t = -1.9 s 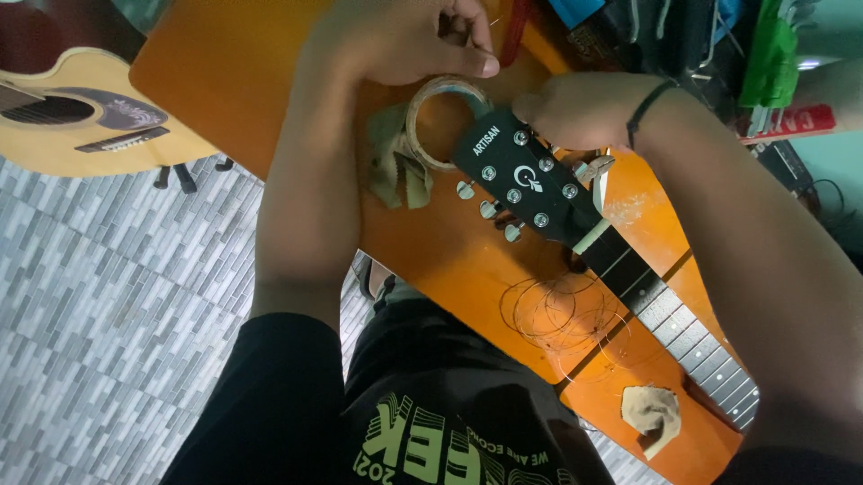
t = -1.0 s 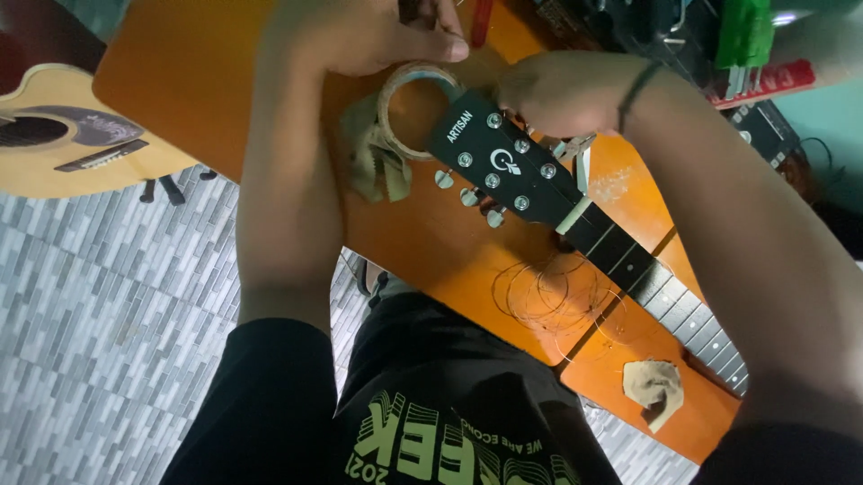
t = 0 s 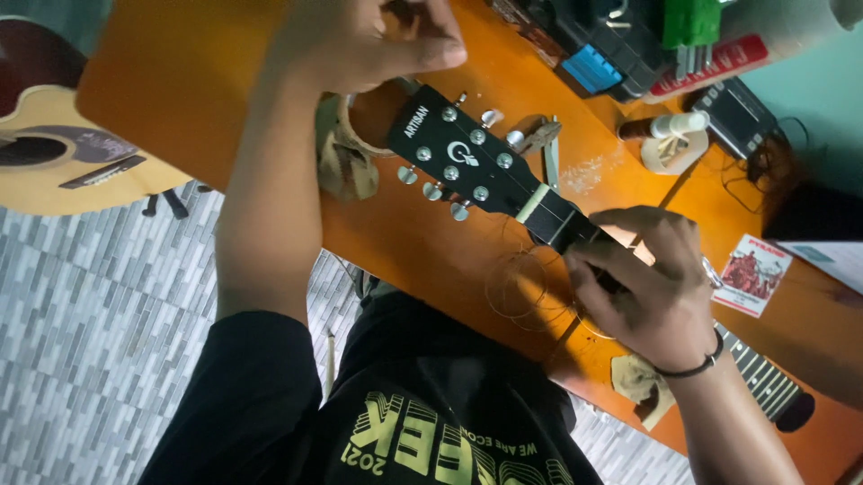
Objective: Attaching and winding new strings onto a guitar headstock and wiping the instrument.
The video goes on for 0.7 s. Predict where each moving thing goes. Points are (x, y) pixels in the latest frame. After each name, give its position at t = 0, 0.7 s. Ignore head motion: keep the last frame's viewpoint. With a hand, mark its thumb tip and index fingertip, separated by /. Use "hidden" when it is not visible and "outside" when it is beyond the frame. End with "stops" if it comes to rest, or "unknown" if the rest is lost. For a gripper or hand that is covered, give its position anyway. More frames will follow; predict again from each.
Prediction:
thin metal guitar string: (556, 237) (470, 98)
left hand: (456, 59)/(446, 45) (467, 83)/(467, 73)
right hand: (577, 253)/(581, 255) (472, 110)/(504, 71)

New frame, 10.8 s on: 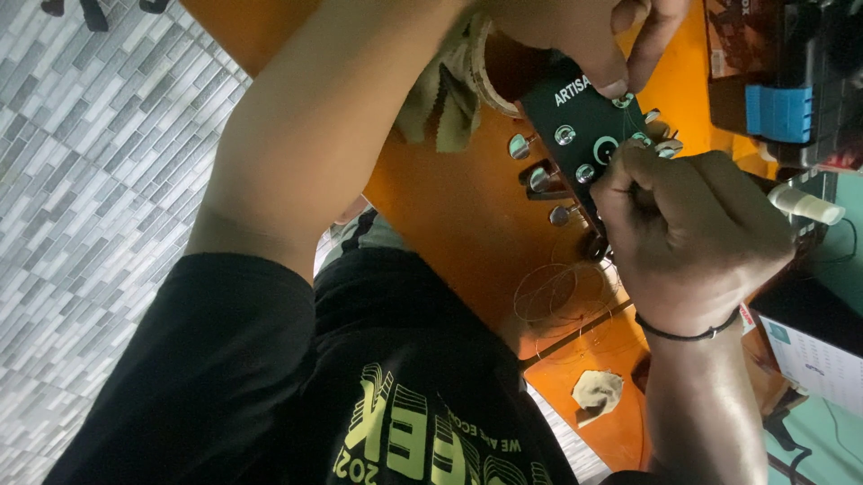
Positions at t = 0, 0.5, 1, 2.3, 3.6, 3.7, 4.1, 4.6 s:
thin metal guitar string: (624, 132) (627, 123) (628, 114) (623, 92) (634, 112) (630, 113) (614, 120) (611, 131)
right hand: (653, 142)/(622, 172) (664, 123)/(641, 188) (616, 155)/(657, 124) (645, 105)/(643, 89) (676, 113)/(671, 86) (670, 117)/(658, 87) (653, 112)/(655, 129) (639, 121)/(630, 115)

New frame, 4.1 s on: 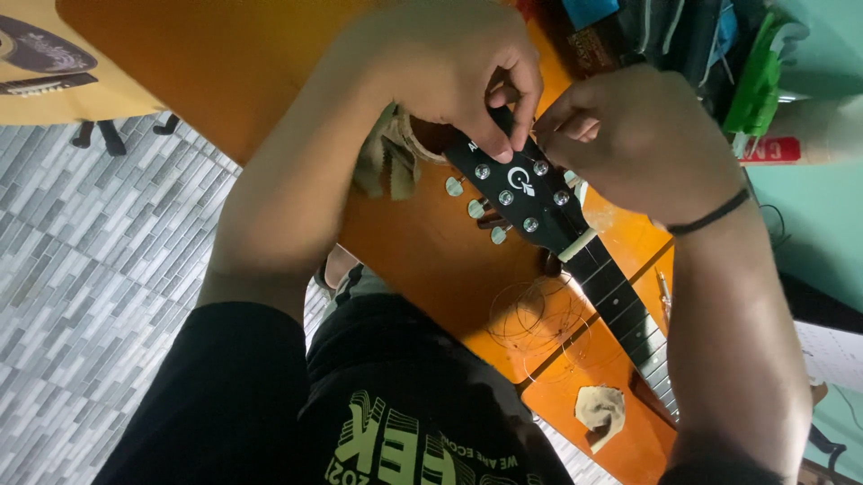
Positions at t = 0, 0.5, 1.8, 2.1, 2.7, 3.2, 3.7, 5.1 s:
thin metal guitar string: (527, 148) (523, 155) (524, 157) (529, 153) (542, 141) (542, 132) (539, 143) (633, 303)
left hand: (504, 160)/(510, 148) (501, 180)/(509, 161) (515, 170)/(509, 160) (519, 163)/(507, 154) (545, 152)/(522, 132) (538, 139)/(524, 128) (531, 146)/(527, 139) (513, 135)/(529, 83)
right hand: (554, 137)/(562, 150) (543, 145)/(538, 143) (528, 157)/(529, 132) (531, 159)/(534, 137) (566, 146)/(544, 143) (537, 165)/(545, 140) (538, 156)/(553, 129) (682, 352)/(688, 359)

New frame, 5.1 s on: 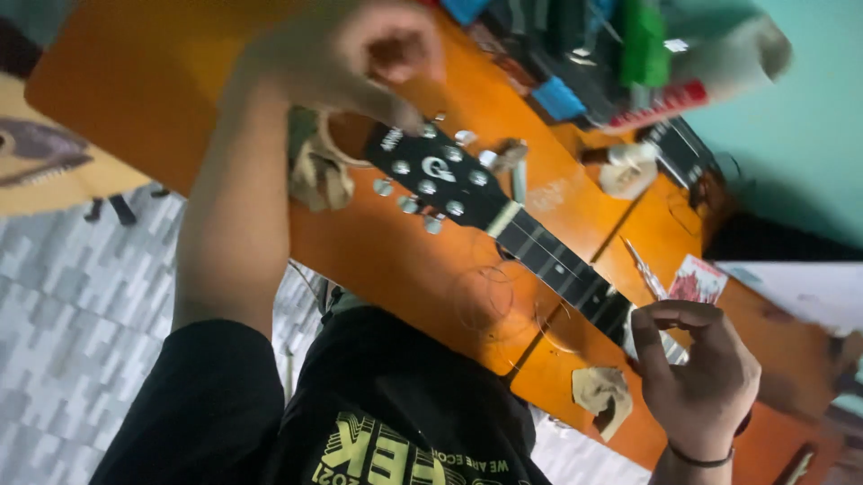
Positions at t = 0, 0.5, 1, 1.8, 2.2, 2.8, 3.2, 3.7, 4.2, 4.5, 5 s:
thin metal guitar string: (566, 264) (539, 229) stops
crumpled white tissue: hidden hidden hidden (750, 438) (762, 396) (738, 395) (731, 381) (740, 400) (718, 366) (708, 360) (689, 377)
left hand: (413, 127)/(427, 80) (436, 258)/(391, 254) outside (766, 455)/(752, 431) (759, 415)/(732, 388) (745, 429)/(722, 397) (721, 384)/(691, 362) (740, 400)/(742, 385) (712, 423)/(704, 366) (684, 375)/(683, 346) (674, 401)/(726, 346)

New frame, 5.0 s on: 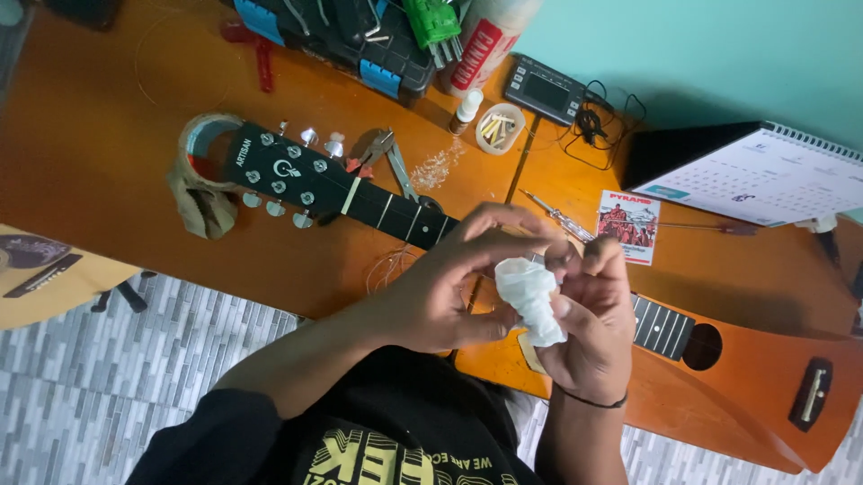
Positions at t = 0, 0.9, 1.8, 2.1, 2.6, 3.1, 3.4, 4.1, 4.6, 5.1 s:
crumpled white tissue: (530, 296) (561, 317) (544, 311) (561, 327) (547, 308) (538, 300) (534, 297) (523, 290) (520, 281) (530, 277)
left hand: (521, 324)/(543, 253) (530, 340)/(542, 315) (526, 308)/(527, 321) (535, 324)/(541, 326) (539, 323)/(522, 320) (529, 320)/(529, 295) (532, 312)/(519, 299) (520, 314)/(517, 285) (524, 303)/(525, 296) (528, 291)/(527, 277)
right hand: (554, 301)/(588, 270) (577, 312)/(594, 308) (545, 346)/(570, 267) (550, 341)/(545, 311) (597, 342)/(568, 274) (574, 306)/(603, 283) (562, 327)/(572, 264) (538, 300)/(564, 285) (536, 289)/(543, 287) (511, 295)/(541, 252)

